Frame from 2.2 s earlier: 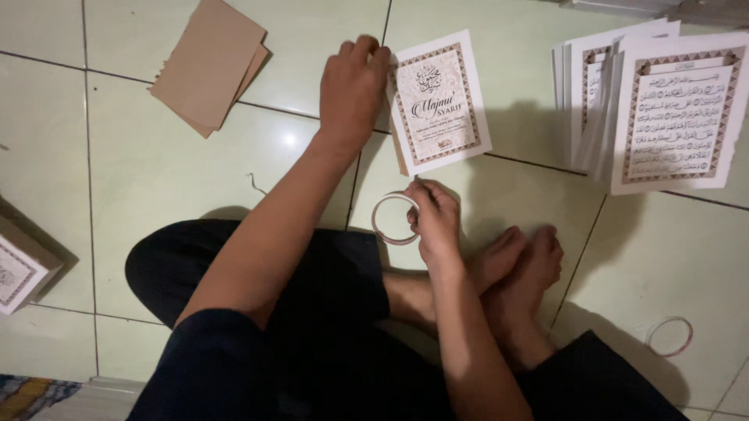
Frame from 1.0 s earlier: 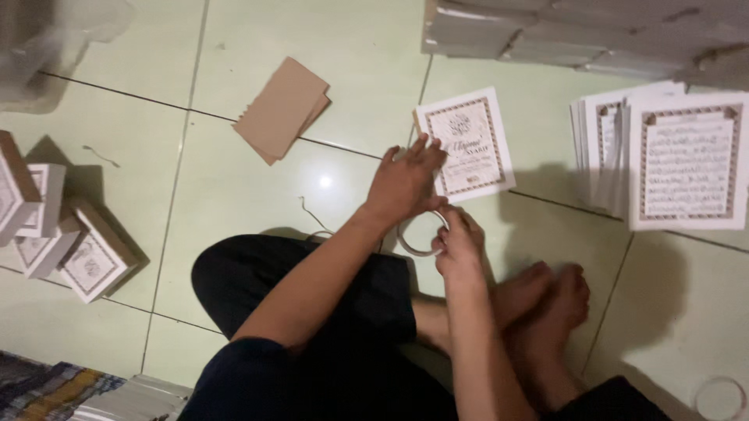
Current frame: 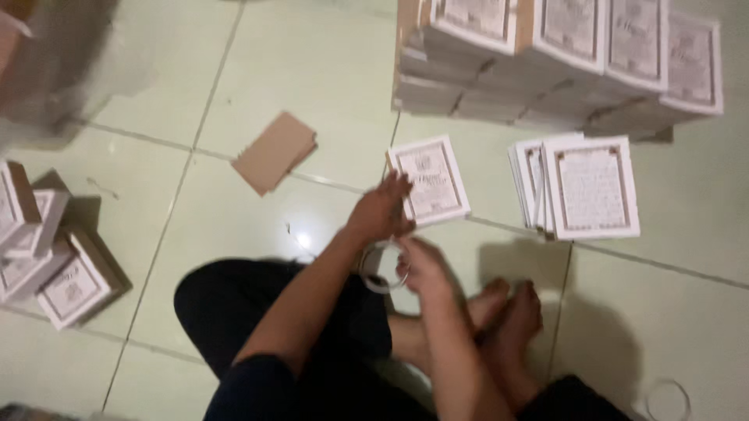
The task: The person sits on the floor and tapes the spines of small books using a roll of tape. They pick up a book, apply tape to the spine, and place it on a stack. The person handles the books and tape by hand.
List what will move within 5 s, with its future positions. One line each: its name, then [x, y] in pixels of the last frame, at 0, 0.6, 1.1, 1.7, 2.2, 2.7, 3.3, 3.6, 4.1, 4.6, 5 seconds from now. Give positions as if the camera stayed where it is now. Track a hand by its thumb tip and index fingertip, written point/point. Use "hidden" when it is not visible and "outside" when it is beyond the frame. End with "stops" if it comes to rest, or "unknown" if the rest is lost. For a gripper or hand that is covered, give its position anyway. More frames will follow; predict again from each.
roll of thin tape: [384, 265] [455, 289] [464, 289] [469, 284] [440, 281] [482, 283] [467, 288] [430, 283] [398, 240] [381, 223] [382, 221]
small white Majmu Syarif book: [428, 180] [433, 184] [446, 184] [466, 183] [560, 180] [562, 190] [592, 188] stops
left hand: [414, 236]/[411, 199] [438, 219]/[403, 200] [458, 208]/[411, 188] [483, 191]/[467, 190] [619, 210]/[607, 174] [591, 203]/[531, 184] [564, 224]/[519, 191] [424, 238]/[422, 227] [407, 225]/[409, 219] [392, 207]/[393, 205] [389, 193]/[390, 193]
right hand: [398, 249]/[402, 254] [492, 284]/[493, 289] [508, 285]/[504, 288] [519, 288]/[505, 285] [515, 306]/[514, 308] [497, 274]/[487, 278] [491, 279]/[488, 282] [454, 278]/[455, 273] [413, 228]/[413, 227] [396, 209]/[394, 214] [396, 209]/[399, 209]

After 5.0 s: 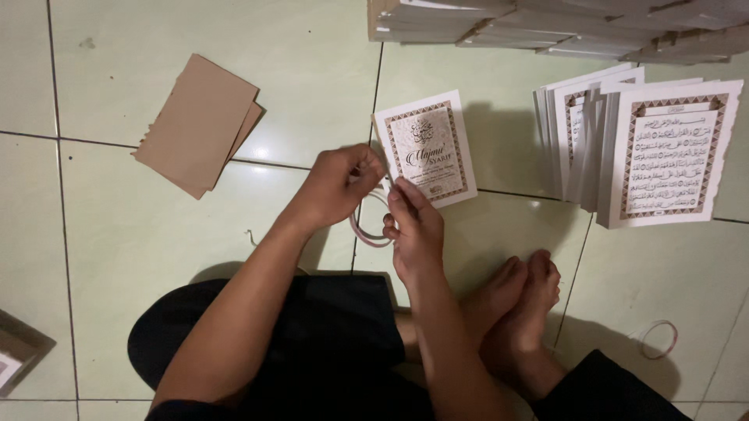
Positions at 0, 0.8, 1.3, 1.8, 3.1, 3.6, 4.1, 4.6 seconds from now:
roll of thin tape: [374, 219] [378, 251] [384, 256] [385, 256] [374, 262] [413, 295] [435, 308] [492, 317]
small white Majmu Syarif book: [426, 151] [426, 151] [426, 154] [426, 153] [425, 153] [427, 151] [441, 159] outside
left hand: [380, 179]/[383, 177] [367, 118]/[372, 125] [371, 119]/[371, 128] [373, 110]/[374, 122] [399, 203]/[377, 115] [432, 189]/[363, 155] [444, 184]/[403, 173] outside
right hand: [392, 199]/[394, 190] [401, 231]/[399, 234] [405, 232]/[404, 233] [406, 231]/[404, 234] [392, 235]/[395, 236] [435, 270]/[432, 271] [526, 279]/[505, 285] [554, 281]/[537, 275]

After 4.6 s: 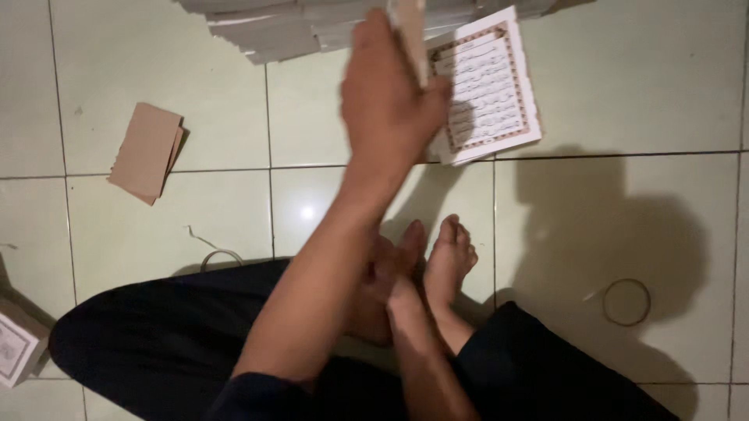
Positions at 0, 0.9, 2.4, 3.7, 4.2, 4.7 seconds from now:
roll of thin tape: [376, 264] [458, 231] [351, 242] [347, 250] stops
small white Majmu Syarif book: [410, 47] [486, 78] [295, 191] [311, 196] stops
left hand: [439, 88]/[402, 61] [439, 73]/[428, 88] [297, 227]/[252, 201] [311, 150]/[311, 156] [307, 152]/[314, 157] [309, 151]/[318, 155]
right hand: [451, 232]/[442, 233] [514, 226]/[492, 215] [343, 226]/[340, 218] [354, 221]/[356, 228] [362, 225]/[365, 228] [362, 225]/[362, 229]

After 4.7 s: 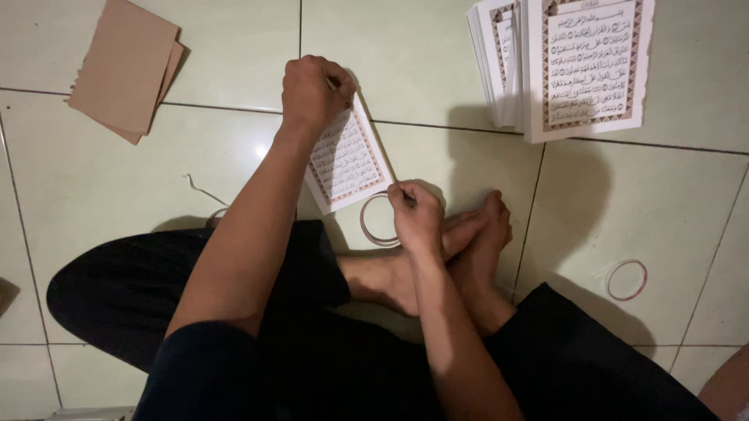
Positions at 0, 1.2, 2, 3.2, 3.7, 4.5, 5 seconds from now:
roll of thin tape: [382, 219] [381, 220] [381, 242] [384, 254] [378, 248] [386, 260] [383, 250]
small white Majmu Syarif book: [591, 61] [591, 61] [591, 61] [591, 61] [591, 61] [574, 55] [523, 61]
small white Majmu Syarif book: [348, 156] [347, 161] [344, 167] outside outside outside hidden
left hand: [340, 95]/[353, 102] [341, 97]/[350, 104] [365, 127]/[359, 101] outside unknown
right hand: [395, 192]/[392, 195] [393, 198]/[389, 201] [392, 213]/[392, 220] [401, 231]/[398, 232] [400, 228]/[395, 228] [433, 224]/[430, 222] [393, 228]/[390, 226]

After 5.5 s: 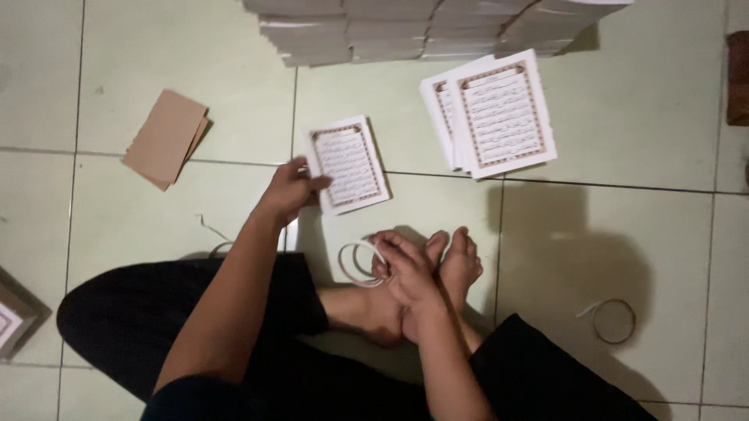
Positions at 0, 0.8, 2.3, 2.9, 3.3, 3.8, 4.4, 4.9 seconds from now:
roll of thin tape: [362, 263] [333, 236] [330, 251] stops
small white Majmu Syarif book: [348, 166] [293, 177] [301, 181] stops
left hand: [336, 186]/[330, 174] [335, 215]/[331, 200] [326, 147]/[323, 139] [326, 136]/[325, 135] [328, 138]/[327, 137] [327, 139]/[328, 138] [329, 141]/[328, 142] [320, 146]/[328, 142]
right hand: [379, 249]/[376, 245] [336, 239]/[340, 217] [348, 232]/[346, 234] stops

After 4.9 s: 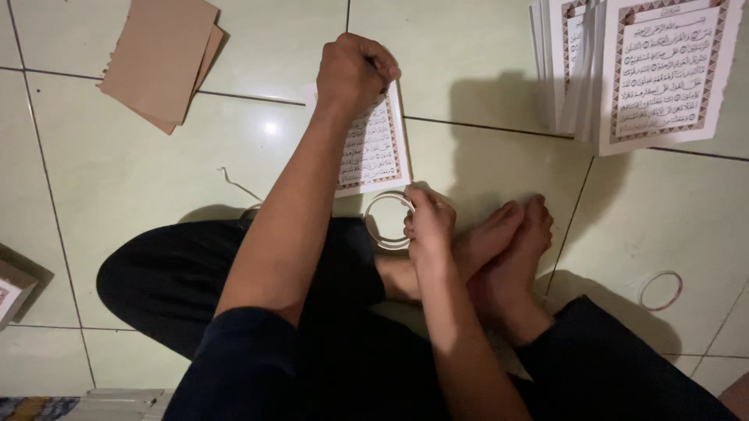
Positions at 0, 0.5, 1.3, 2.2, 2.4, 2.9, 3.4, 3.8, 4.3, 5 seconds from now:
roll of thin tape: [389, 220] [388, 225] [419, 269] [426, 266] [418, 258] [417, 251] [413, 261] [417, 270] [415, 271] [388, 222]
small white Majmu Syarif book: [370, 138] [372, 145] [350, 141] outside outside outside outside outside stops
small white book with Arabic text: [667, 70] [667, 70] [667, 70] [667, 70] [667, 70] [667, 70] [667, 70] [671, 75] [572, 83] [345, 156]
left hand: [385, 86]/[399, 84] [394, 81]/[398, 78] [395, 175]/[400, 131] outside outside outside outside [656, 113]/[573, 73] [552, 117]/[532, 77] [345, 214]/[335, 157]
right hand: [408, 199]/[408, 201] [411, 203]/[409, 211] [552, 214]/[532, 214] [479, 237]/[475, 243] [496, 228]/[516, 232] [492, 208]/[486, 227] [449, 243]/[445, 250] [455, 244]/[445, 242] [561, 216]/[534, 211] [394, 215]/[394, 208]

